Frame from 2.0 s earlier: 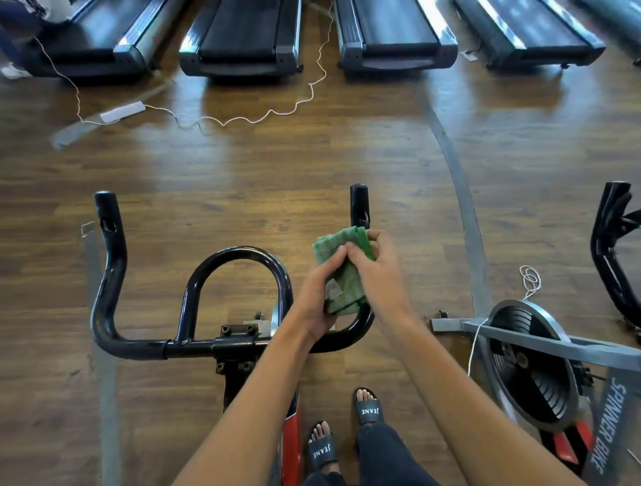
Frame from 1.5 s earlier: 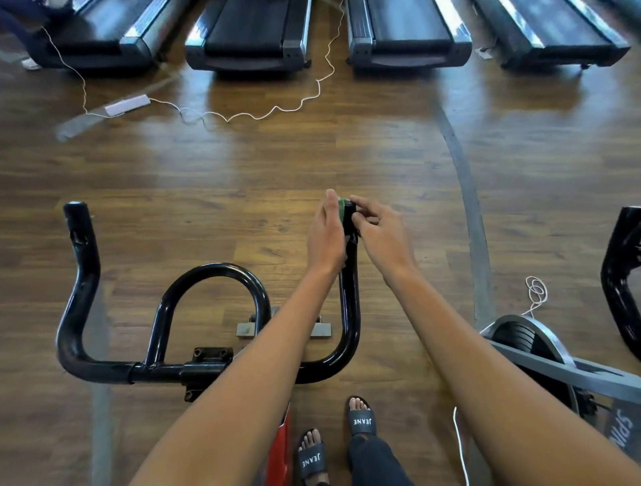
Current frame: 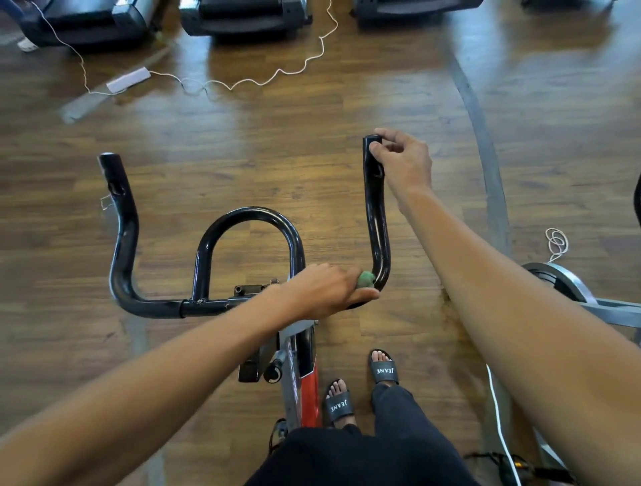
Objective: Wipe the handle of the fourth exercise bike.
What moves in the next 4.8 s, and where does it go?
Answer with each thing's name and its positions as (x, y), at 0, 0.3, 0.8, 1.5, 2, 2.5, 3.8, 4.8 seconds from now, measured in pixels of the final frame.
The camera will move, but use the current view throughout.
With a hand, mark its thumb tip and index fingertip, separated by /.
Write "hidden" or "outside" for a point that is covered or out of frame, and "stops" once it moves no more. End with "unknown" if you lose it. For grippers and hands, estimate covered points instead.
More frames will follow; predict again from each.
green checked cloth: (365, 280) (362, 284) (360, 288) (284, 280) (274, 316) (312, 318) (293, 319) (283, 251)
left hand: (379, 291)/(353, 287) (382, 291)/(354, 279) (373, 295)/(349, 279) (259, 261)/(269, 262) (158, 256)/(146, 255) (169, 262)/(164, 269) (171, 260)/(172, 268) (172, 258)/(174, 267)
right hand: (369, 144)/(373, 132) (369, 144)/(372, 133) (369, 147)/(375, 133) (264, 286)/(256, 275) (288, 335)/(255, 300) (329, 321)/(283, 301) (294, 314)/(282, 312) (265, 281)/(282, 237)

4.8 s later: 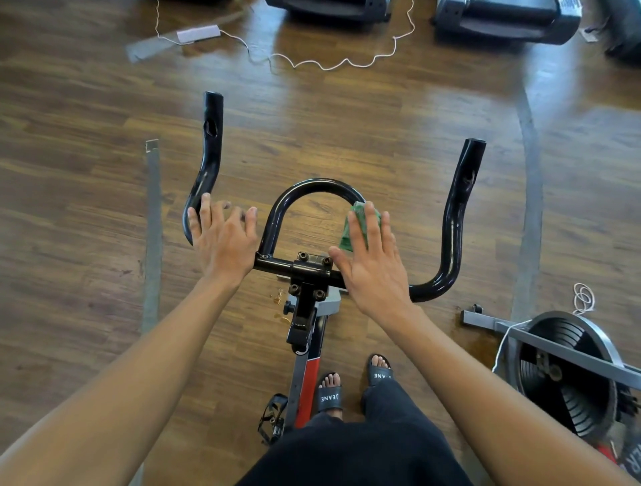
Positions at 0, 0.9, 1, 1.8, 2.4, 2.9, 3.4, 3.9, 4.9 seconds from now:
green checked cloth: (359, 228) (346, 200) (339, 197) (304, 185) (272, 209) (270, 214) (290, 184) (333, 190) (348, 195)
left hand: (248, 208)/(240, 217) (247, 208)/(245, 222) (247, 208)/(244, 222) (237, 207)/(234, 212) (198, 219)/(180, 207) (195, 222)/(179, 205) stops
right hand: (336, 252)/(358, 216) (347, 216)/(340, 180) (344, 202)/(341, 169) (262, 203)/(260, 186) (256, 236)/(246, 224) (254, 237)/(249, 224) (247, 224)/(261, 229) (336, 173)/(332, 197) (325, 176)/(324, 197)

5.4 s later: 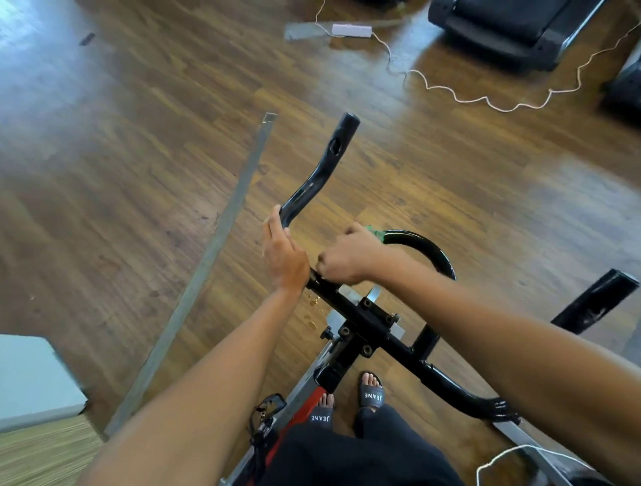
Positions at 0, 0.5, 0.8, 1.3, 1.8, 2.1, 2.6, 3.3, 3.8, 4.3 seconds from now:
green checked cloth: (373, 234) (427, 252) (441, 320) (425, 325) (311, 270) (342, 291) (346, 305) (373, 319) (274, 272) (265, 246)
left hand: (283, 230)/(276, 206) (283, 231)/(275, 206) (283, 231)/(276, 206) (391, 278)/(398, 280) (326, 261)/(327, 255) (358, 307)/(344, 268) (351, 321)/(359, 290) (382, 338)/(387, 310) (261, 259)/(281, 261) (270, 241)/(278, 256)
right hand: (324, 251)/(342, 267) (438, 231)/(429, 246) (426, 307)/(438, 307) (435, 318)/(421, 301) (420, 238)/(414, 231) (399, 226)/(398, 224) (401, 224)/(399, 233) (400, 221)/(405, 240) (358, 204)/(367, 226) (346, 214)/(362, 247)

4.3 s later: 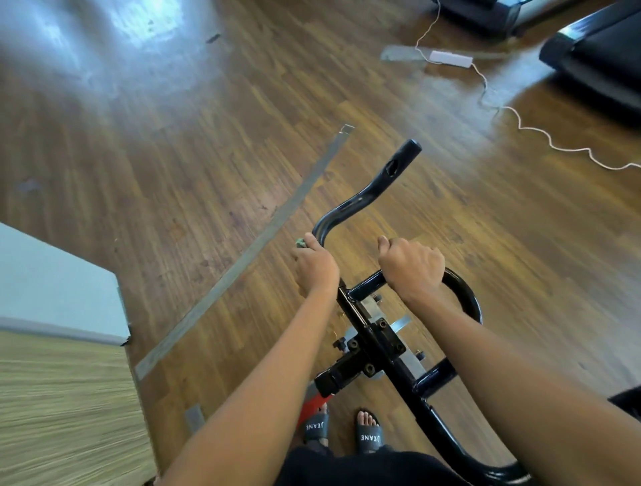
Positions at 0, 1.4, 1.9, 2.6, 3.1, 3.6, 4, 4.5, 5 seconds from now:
green checked cloth: (302, 245) (406, 156) (400, 169) (407, 156) (369, 189) (322, 237) (332, 249) (337, 269) (337, 264)
left hand: (308, 241)/(312, 257) (406, 165)/(403, 124) (394, 179)/(399, 143) (408, 158)/(409, 130) (377, 199)/(388, 164) (334, 247)/(330, 221) (340, 268)/(347, 247) (351, 298)/(364, 279) (336, 266)/(348, 256)

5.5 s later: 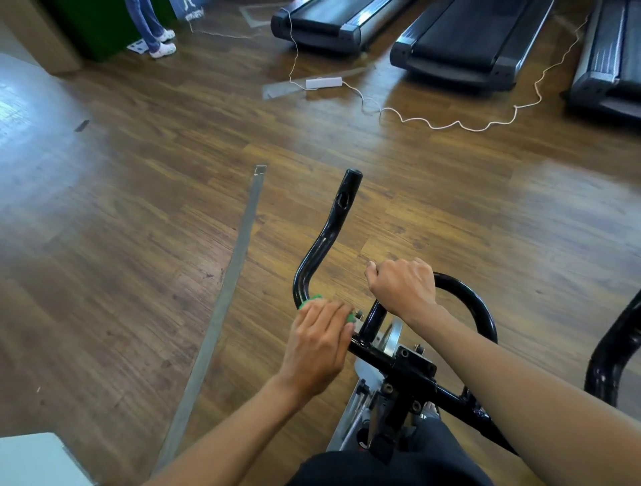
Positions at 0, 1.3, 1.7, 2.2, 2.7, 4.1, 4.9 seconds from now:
green checked cloth: (329, 309) (366, 233) (365, 204) (343, 203) (340, 203) (319, 259) (335, 251)
left hand: (348, 321)/(350, 306) (364, 244)/(375, 233) (304, 224)/(309, 225) (294, 234)/(303, 264) (294, 237)/(302, 268) (265, 253)/(295, 261) (278, 244)/(303, 259)
right hand: (373, 259)/(388, 293) (357, 232)/(356, 220) (364, 214)/(351, 192) (343, 221)/(334, 192) (341, 223)/(326, 203) (319, 280)/(297, 272) (334, 250)/(321, 236)

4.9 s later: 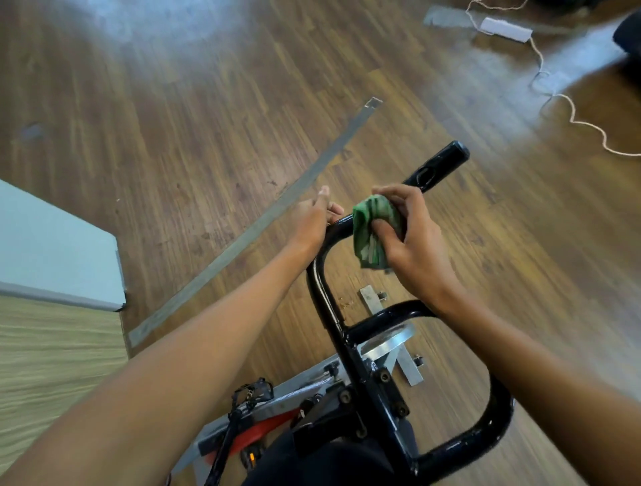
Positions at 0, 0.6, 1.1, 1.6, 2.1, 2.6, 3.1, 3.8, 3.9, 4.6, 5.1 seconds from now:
green checked cloth: (377, 230) (322, 285) (367, 266) (418, 291) (478, 319) (469, 445) (469, 440) (420, 334) (345, 318) (396, 419) outside
left hand: (327, 187)/(344, 218) (346, 195)/(355, 232) (351, 196)/(350, 230) (370, 254)/(376, 242) (427, 319)/(425, 299) (447, 314)/(445, 299) (442, 311)/(428, 309) (348, 234)/(351, 220) (335, 228)/(339, 214) (385, 296)/(397, 279) (486, 483)/(514, 429)
right hand: (376, 228)/(372, 205) (314, 264)/(327, 264) (358, 280)/(368, 266) (396, 288)/(400, 299) (471, 327)/(495, 315) (467, 429)/(536, 441) (445, 429)/(512, 432) (392, 341)/(419, 300) (336, 328)/(353, 288) (388, 447)/(393, 403) outside

